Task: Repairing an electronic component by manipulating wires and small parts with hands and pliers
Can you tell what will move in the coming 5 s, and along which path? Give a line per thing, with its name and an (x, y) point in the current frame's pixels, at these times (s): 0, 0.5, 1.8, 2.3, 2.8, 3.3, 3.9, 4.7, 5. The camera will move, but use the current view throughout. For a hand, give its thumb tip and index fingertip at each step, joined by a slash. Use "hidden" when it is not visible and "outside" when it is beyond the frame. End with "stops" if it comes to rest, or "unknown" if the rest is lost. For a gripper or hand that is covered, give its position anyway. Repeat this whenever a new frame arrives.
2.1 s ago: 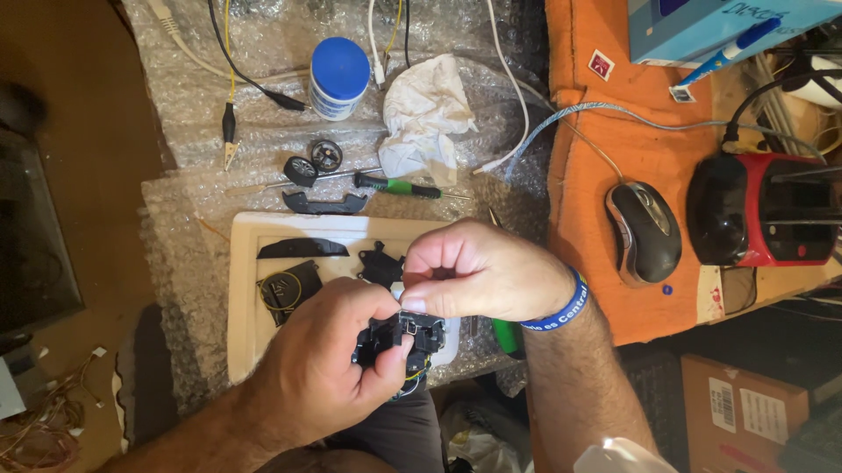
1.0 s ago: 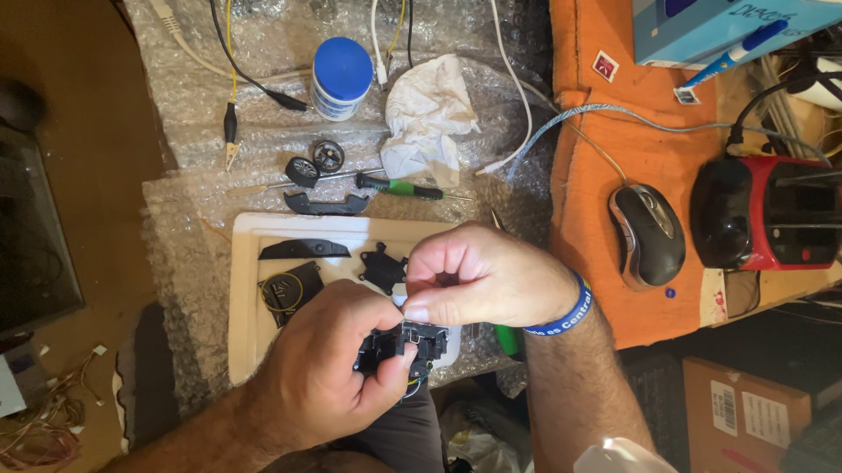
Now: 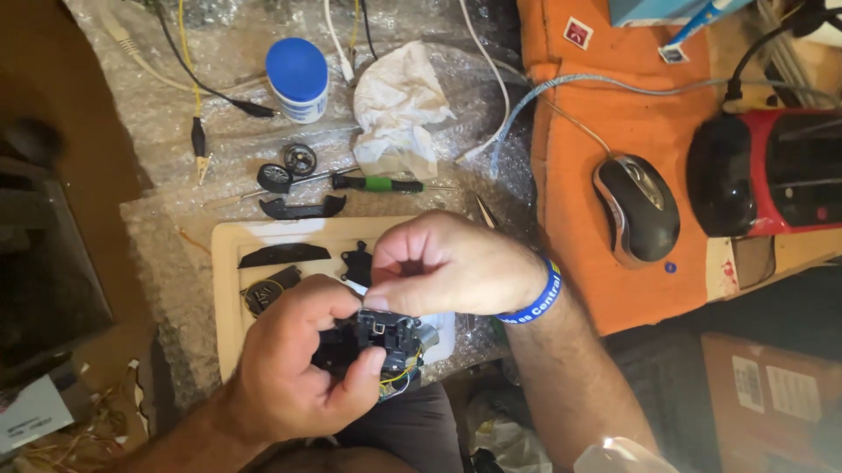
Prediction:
black toy car chassis with circuit board: (375, 344) (387, 342) (363, 344) (367, 344) (366, 345) (362, 353) (363, 358) (357, 358) (356, 356)
small bent metal wire spring: (371, 317) (377, 315) (376, 317) (378, 318) (375, 319) (376, 330) (377, 336) (376, 335) (370, 333)
left hand: (375, 352)/(355, 307) (373, 337)/(353, 303) (364, 340)/(350, 312) (367, 340)/(353, 311) (367, 343)/(353, 314) (354, 351)/(352, 322) (349, 358)/(348, 329) (349, 353)/(349, 327) (347, 350)/(340, 330)
right hand: (370, 302)/(398, 304) (371, 301)/(401, 300) (365, 300)/(392, 307) (367, 299)/(395, 309) (367, 300)/(395, 310) (368, 306)/(397, 321) (371, 313)/(403, 322) (366, 312)/(398, 320) (366, 316)/(373, 300)

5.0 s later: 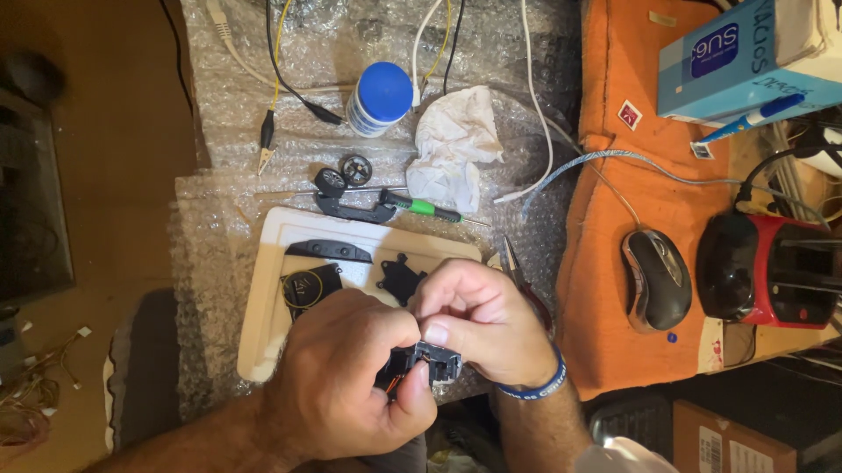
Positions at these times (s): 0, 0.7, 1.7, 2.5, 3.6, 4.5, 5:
black toy car chassis with circuit board: (413, 367) (415, 368) (388, 329) (376, 295) stops
small bent metal wire spring: (422, 346) (426, 347) (487, 324) (498, 431) outside (394, 472) outside
left hand: (422, 360)/(412, 340) (423, 363)/(414, 340) (391, 274)/(373, 253) outside outside outside outside
right hand: (422, 329)/(428, 315) (437, 347)/(427, 335) (498, 327)/(499, 308) (514, 435)/(511, 405) outside/(494, 464) (533, 356)/(539, 332) (523, 309)/(529, 300)

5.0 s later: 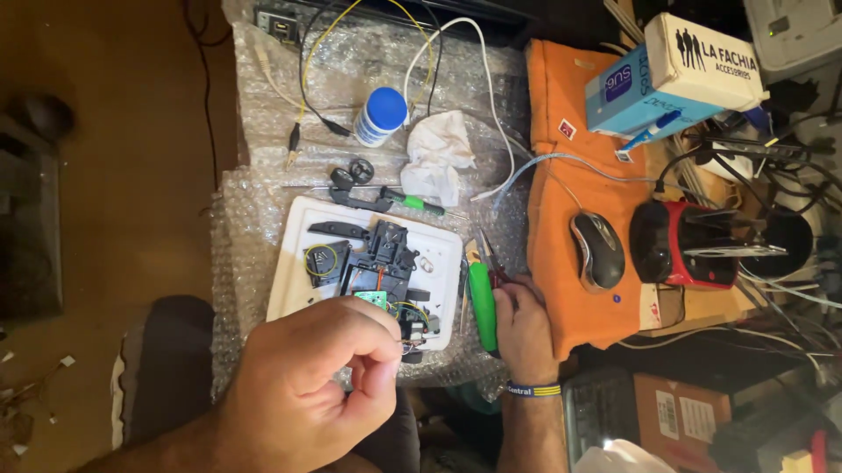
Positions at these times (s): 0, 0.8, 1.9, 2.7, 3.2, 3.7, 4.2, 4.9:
small bent metal wire spring: (405, 344) (403, 370) (425, 387) (431, 414) (436, 418) (439, 407) (440, 396) (446, 376)
red-handled needle-nose pliers: (495, 268) (493, 282) outside outside outside outside (447, 469) outside
left hand: (376, 342)/(390, 369) (383, 376)/(377, 386) (399, 398)/(400, 413) (386, 430)/(385, 471) (386, 429)/(391, 465) (387, 422)/(396, 455) (392, 416)/(403, 440) (413, 396)/(417, 392)
right hand: (499, 292)/(503, 287) (505, 294)/(502, 291) (511, 451)/(486, 433) (445, 442)/(435, 397) (445, 447)/(438, 410) (448, 439)/(443, 404) (451, 434)/(449, 398) (453, 455)/(437, 445)

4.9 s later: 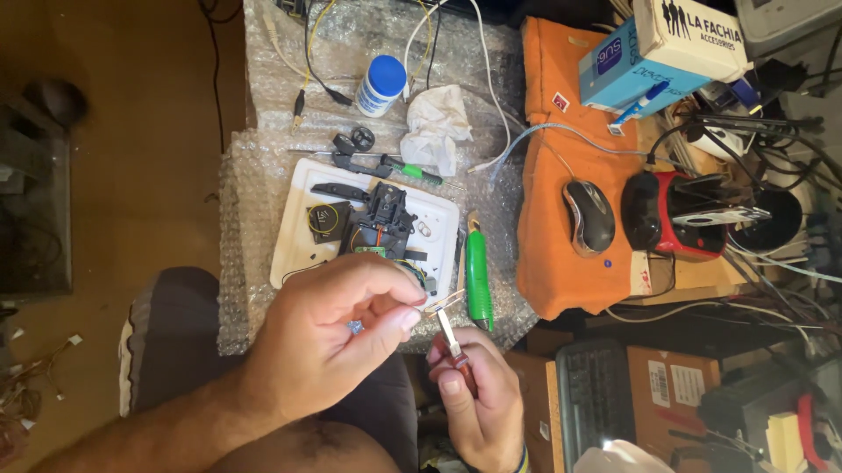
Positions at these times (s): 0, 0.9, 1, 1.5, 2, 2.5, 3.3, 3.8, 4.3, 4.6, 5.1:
small bent metal wire spring: (443, 302) (437, 305) (435, 304) (438, 305) (439, 306) (435, 305) (422, 315) (414, 323) hidden hidden hidden
red-handled needle-nose pliers: (455, 351) (444, 352) (443, 352) (445, 353) (446, 354) (440, 353) (435, 361) (422, 368) (413, 371) stops
left hand: (412, 311)/(416, 305) (408, 321)/(415, 325) (407, 318)/(413, 325) (410, 318)/(417, 326) (412, 318)/(419, 322) (407, 328)/(417, 320) (395, 318)/(400, 307) (404, 339)/(404, 332) (401, 330)/(398, 339) (399, 332)/(392, 346) (395, 334)/(392, 342)
right hand: (449, 375)/(435, 376) (441, 378)/(423, 376) (438, 378)/(423, 374) (441, 378)/(427, 377) (444, 380)/(427, 378) (445, 382)/(422, 385) (446, 384)/(412, 396) (439, 389)/(399, 422) (431, 388)/(402, 422) (432, 389)/(400, 421) (425, 396)/(404, 408)

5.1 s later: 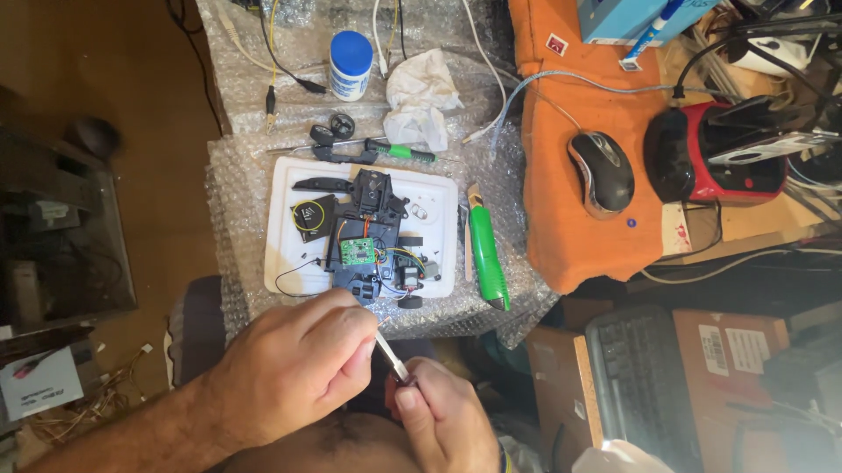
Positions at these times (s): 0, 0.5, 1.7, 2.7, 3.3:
small bent metal wire spring: hidden hidden (380, 334) (347, 353) (345, 355)
red-handled needle-nose pliers: (399, 368) (398, 363) (450, 316) (452, 355) (405, 380)
left hand: (361, 332)/(359, 342) (358, 326)/(351, 336) (361, 334)/(360, 337) (356, 354)/(347, 362) (342, 367)/(332, 361)
right hand: (404, 395)/(396, 404) (395, 386)/(409, 374) (402, 366)/(403, 340) (432, 383)/(424, 372) (398, 440)/(401, 387)

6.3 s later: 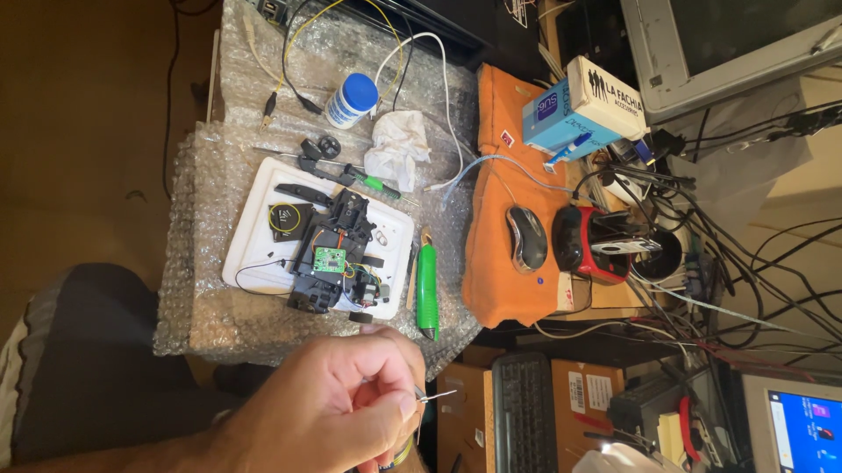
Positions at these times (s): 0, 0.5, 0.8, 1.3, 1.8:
small bent metal wire spring: (435, 395) (436, 396) (432, 390) (423, 372) (409, 347)
left hand: (407, 402)/(382, 427) (408, 405)/(387, 425) (401, 411)/(398, 404) (401, 391)/(407, 378) (384, 380)/(387, 353)

